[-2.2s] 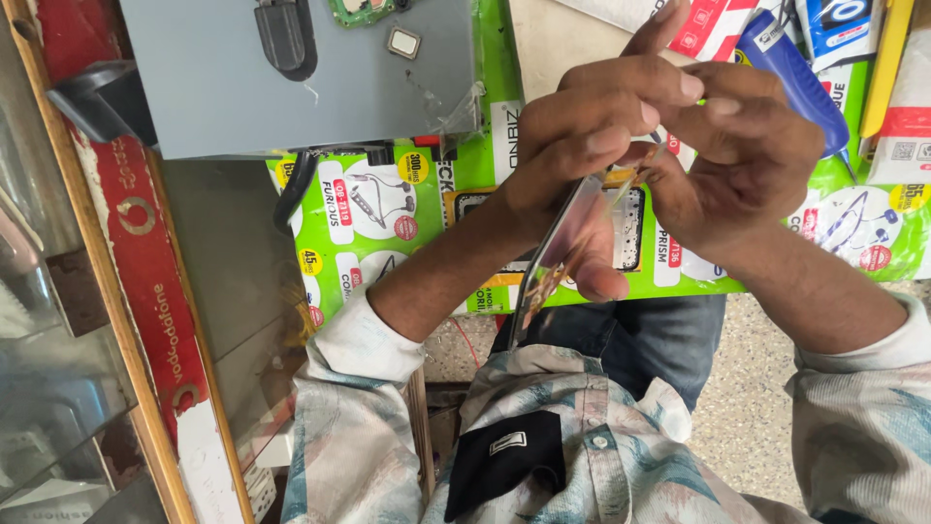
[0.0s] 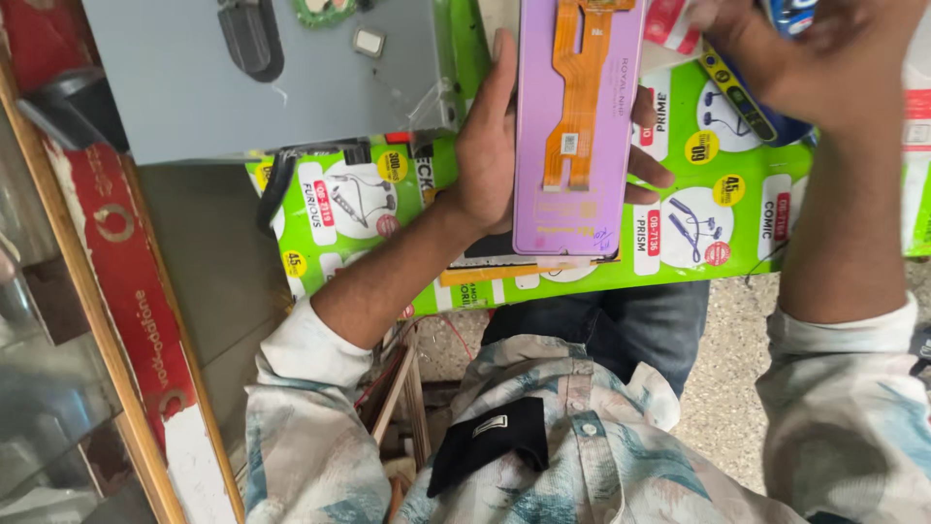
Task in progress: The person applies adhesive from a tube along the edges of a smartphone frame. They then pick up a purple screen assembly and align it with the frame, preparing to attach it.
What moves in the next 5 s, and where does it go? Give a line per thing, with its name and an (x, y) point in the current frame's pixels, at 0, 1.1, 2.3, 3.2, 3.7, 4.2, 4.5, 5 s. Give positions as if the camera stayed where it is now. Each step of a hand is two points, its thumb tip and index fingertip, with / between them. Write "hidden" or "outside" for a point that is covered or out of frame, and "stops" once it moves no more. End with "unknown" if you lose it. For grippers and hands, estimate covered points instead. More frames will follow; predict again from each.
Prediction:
purple screen assembly with orange flex cable: (576, 124) (603, 147) (583, 158) (574, 175) (573, 176) (574, 178) (573, 178) (572, 185)
left hand: (494, 48)/(628, 76) (530, 75)/(646, 104) (547, 76)/(636, 80) (581, 80)/(635, 83) (580, 78)/(631, 90) (585, 78)/(633, 101) (584, 81)/(632, 98) (593, 89)/(633, 93)
right hand: (698, 41)/outside (694, 46)/(705, 39) (652, 38)/(676, 16) (663, 49)/outside (663, 66)/outside (661, 68)/outside (665, 66)/outside (655, 73)/outside

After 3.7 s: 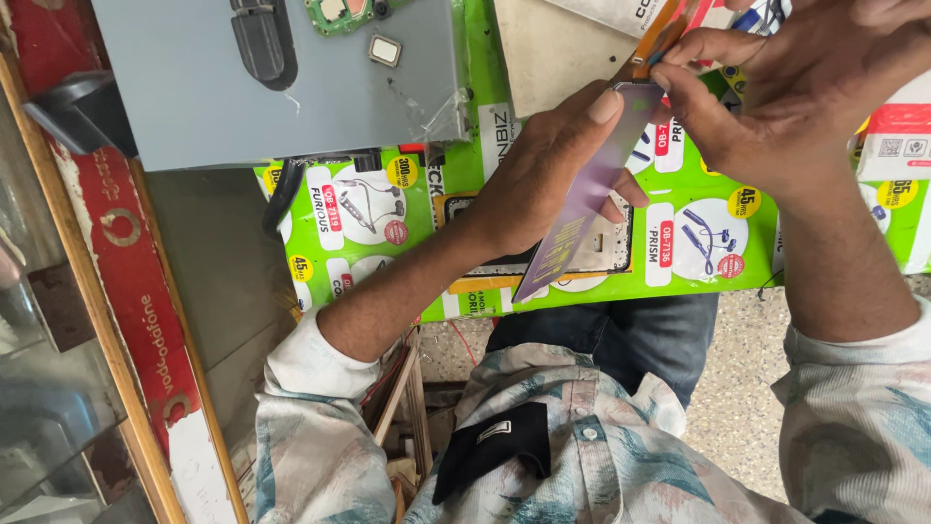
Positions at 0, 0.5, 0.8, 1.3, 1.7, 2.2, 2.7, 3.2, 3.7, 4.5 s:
left hand: (607, 94)/(656, 105) (611, 94)/(656, 115) (611, 97)/(656, 112) (620, 105)/(657, 108) (617, 121)/(651, 114) (606, 104)/(655, 122) (564, 85)/(650, 88) (560, 89)/(655, 106) (549, 81)/(652, 74) (545, 96)/(655, 83)
right hand: (687, 79)/outside (685, 81)/(874, 3) (689, 80)/outside (680, 86)/outside (674, 94)/(827, 8) (673, 90)/(849, 3) (842, 5)/outside (775, 20)/(768, 33) (680, 125)/(682, 109) (691, 135)/(704, 142)

